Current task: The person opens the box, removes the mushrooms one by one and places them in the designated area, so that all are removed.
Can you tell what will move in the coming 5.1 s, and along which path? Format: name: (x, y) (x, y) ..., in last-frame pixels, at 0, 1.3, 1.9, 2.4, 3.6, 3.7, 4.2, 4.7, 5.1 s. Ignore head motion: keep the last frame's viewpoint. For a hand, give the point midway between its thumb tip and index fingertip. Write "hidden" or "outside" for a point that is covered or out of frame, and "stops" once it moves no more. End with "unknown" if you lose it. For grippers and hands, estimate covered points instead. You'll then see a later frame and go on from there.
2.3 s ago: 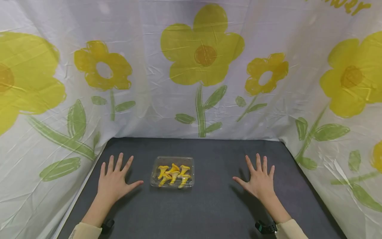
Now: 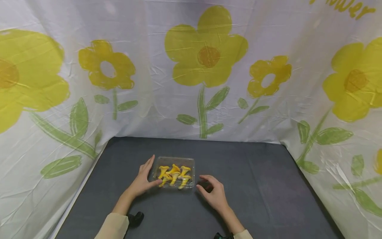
right hand: (195, 181) (188, 184) stops

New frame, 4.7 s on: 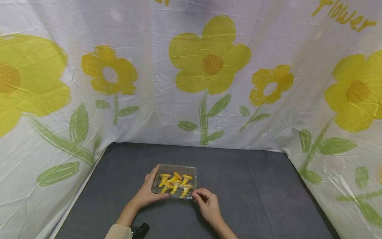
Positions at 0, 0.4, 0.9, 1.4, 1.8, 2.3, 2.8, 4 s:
right hand: (189, 194) (187, 195) (187, 198) (187, 196) (188, 193) (188, 193) (190, 191) (191, 180)

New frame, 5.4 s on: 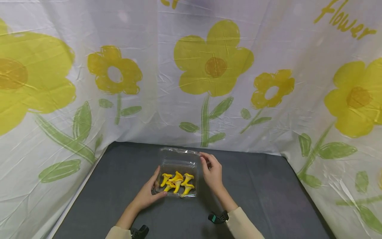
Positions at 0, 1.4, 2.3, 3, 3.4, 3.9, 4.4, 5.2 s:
right hand: (196, 155) (194, 159) (191, 165) (188, 179) (186, 185) (186, 188) (187, 188) (186, 181)

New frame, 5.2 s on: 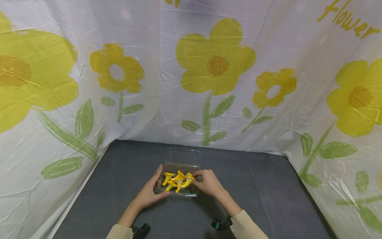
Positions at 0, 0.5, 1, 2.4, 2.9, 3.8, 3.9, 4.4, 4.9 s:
yellow chanterelle mushroom: (187, 182) (190, 177) (194, 174) (215, 169) (216, 167) (213, 166) stops
right hand: (187, 180) (190, 176) (194, 171) (215, 167) (215, 165) stops

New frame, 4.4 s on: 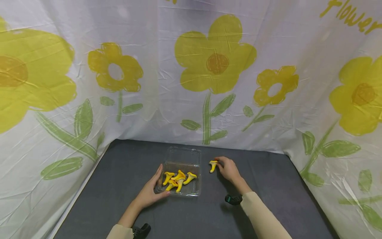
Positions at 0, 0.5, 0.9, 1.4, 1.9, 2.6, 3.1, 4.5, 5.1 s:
yellow chanterelle mushroom: (190, 177) (190, 177) (190, 177) (190, 177) (190, 177) (190, 177) (190, 177) (190, 173) (198, 170)
right hand: (212, 162) (214, 162) (214, 162) (206, 165) (194, 173) (189, 177) (189, 176) (190, 170) (197, 167)

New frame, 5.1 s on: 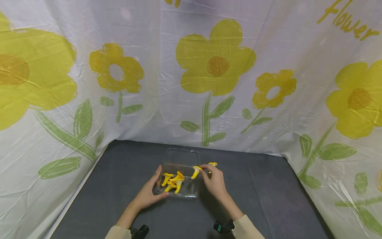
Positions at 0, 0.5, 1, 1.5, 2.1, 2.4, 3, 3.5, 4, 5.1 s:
yellow chanterelle mushroom: (196, 171) (208, 169) (220, 169) (223, 169) stops
right hand: (196, 168) (207, 166) (219, 166) (222, 166) (221, 164) (221, 163) (220, 164) (219, 163) (217, 162) (203, 162)

